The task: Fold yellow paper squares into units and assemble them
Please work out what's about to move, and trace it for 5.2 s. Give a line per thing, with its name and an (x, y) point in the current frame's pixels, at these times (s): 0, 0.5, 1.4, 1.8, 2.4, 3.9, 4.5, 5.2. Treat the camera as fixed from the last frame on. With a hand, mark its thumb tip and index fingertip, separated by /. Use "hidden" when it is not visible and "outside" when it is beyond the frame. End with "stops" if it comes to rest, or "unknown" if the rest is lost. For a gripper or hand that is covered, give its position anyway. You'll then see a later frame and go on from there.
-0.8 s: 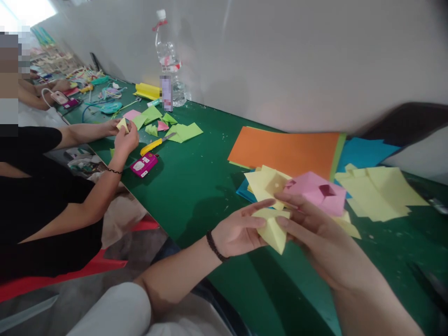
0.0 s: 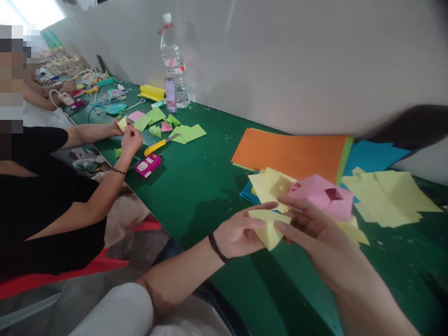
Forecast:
folded yellow paper unit: (270, 228) (271, 228) (278, 216) (286, 203) (313, 193) (356, 191) (393, 232) (365, 237)
left hand: (267, 225)/(278, 204) (267, 225)/(281, 205) (265, 209)/(270, 203) (251, 198)/(266, 202) (248, 201)/(262, 204) (250, 202)/(262, 206) (323, 254)/(322, 240) (348, 256)/(352, 244)
right hand: (274, 218)/(276, 201) (274, 220)/(275, 202) (289, 210)/(289, 204) (301, 208)/(311, 204) (319, 208)/(336, 198) (356, 212)/(390, 200) (413, 245)/(433, 242) (386, 252)/(382, 235)

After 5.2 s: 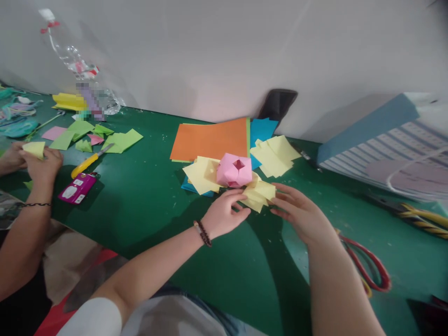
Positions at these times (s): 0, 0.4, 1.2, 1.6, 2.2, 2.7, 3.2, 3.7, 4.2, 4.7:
folded yellow paper unit: (261, 191) (257, 193) (255, 197) (252, 191) (258, 185) (255, 185) (265, 181) (253, 191) (261, 190) (250, 194)
left hand: (251, 210)/(253, 200) (249, 208)/(253, 208) (246, 207)/(246, 202) (240, 206)/(242, 199) (235, 208)/(236, 203) (231, 206)/(232, 203) (244, 193)/(248, 184) (243, 191)/(242, 201) (248, 201)/(247, 197) (236, 203)/(235, 194)
right hand: (269, 197)/(270, 185) (262, 199)/(265, 184) (253, 201)/(251, 189) (252, 197)/(254, 183) (265, 196)/(266, 186) (260, 191)/(265, 179) (284, 185)/(279, 178) (263, 199)/(257, 191) (272, 195)/(270, 187) (257, 201)/(252, 191)

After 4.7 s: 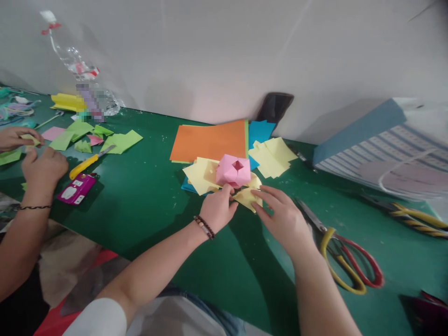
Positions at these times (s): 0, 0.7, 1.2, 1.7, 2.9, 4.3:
yellow paper square: (199, 175) (199, 175) (199, 176) (193, 213) (208, 229) (206, 226)
left hand: (235, 203)/(234, 195) (234, 205)/(235, 201) (193, 187)/(200, 185) (188, 225)/(193, 226) (197, 233)/(199, 222) (196, 226)/(201, 222)
right hand: (256, 201)/(251, 192) (247, 197)/(255, 180) (248, 201)/(247, 199) (211, 227)/(204, 221) (216, 234)/(218, 232) (216, 223)/(211, 218)

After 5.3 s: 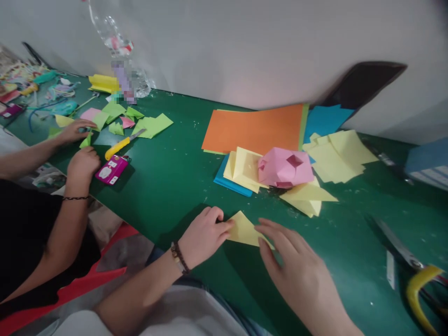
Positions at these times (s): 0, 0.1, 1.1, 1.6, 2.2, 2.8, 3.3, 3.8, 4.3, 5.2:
yellow paper square: (243, 231) (244, 231) (242, 232) (239, 227) (233, 233) (241, 243) (239, 244) (239, 244) (242, 240) (229, 239)
left hand: (227, 231)/(233, 225) (226, 230)/(232, 224) (224, 230)/(231, 226) (217, 219)/(233, 224) (216, 219)/(232, 224) (223, 224)/(240, 224) (173, 203)/(195, 191) (182, 207)/(204, 200) (227, 248)/(245, 226) (211, 238)/(223, 240)
right hand: (257, 243)/(251, 230) (248, 260)/(241, 241) (281, 269)/(287, 263) (233, 236)/(233, 242) (286, 256)/(278, 258) (312, 252)/(295, 240) (287, 214)/(276, 207) (252, 238)/(255, 223) (253, 250)/(253, 240) (253, 250)/(240, 250)

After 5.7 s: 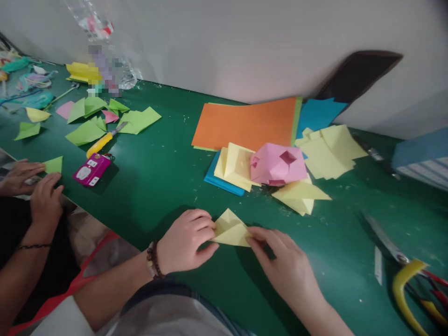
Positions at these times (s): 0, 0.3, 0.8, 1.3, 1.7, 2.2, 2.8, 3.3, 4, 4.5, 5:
left hand: (217, 241)/(213, 242) (215, 230)/(231, 222) (220, 230)/(226, 226) (216, 230)/(229, 219) (217, 230)/(228, 219) (217, 230)/(229, 217) (220, 236)/(226, 217) (220, 237)/(226, 217) (215, 224)/(230, 218) stops
right hand: (253, 238)/(249, 234) (250, 233)/(245, 231) (246, 230)/(240, 225) (245, 228)/(238, 223) (246, 228)/(238, 223) (246, 228)/(238, 223) (235, 261)/(229, 240) (239, 269)/(239, 259) (237, 240)/(236, 245) (204, 238)/(201, 239) (245, 238)/(252, 238)

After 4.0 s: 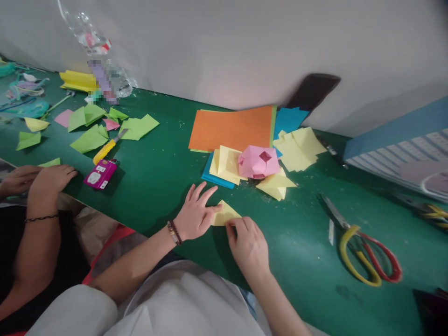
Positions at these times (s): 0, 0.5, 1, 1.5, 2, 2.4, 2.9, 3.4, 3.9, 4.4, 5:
yellow paper square: (225, 215) (229, 216) (224, 217) (230, 218) (224, 225) (224, 224) (226, 220) stops
left hand: (213, 212)/(225, 207) (212, 211)/(225, 206) (213, 212)/(226, 206) (212, 214)/(228, 211) (206, 223)/(208, 229) (211, 226)/(210, 229) (217, 218)/(217, 208) (215, 219)/(216, 208) (215, 216)/(219, 216) stops
right hand: (231, 223)/(231, 227) (205, 224)/(203, 226) (238, 221)/(243, 221) (246, 218)/(237, 207) (243, 228)/(233, 226) (238, 238)/(233, 234) (238, 220)/(241, 227) (236, 216)/(239, 220) (237, 216)/(240, 215) (238, 217)/(237, 214) (238, 217)/(236, 216)

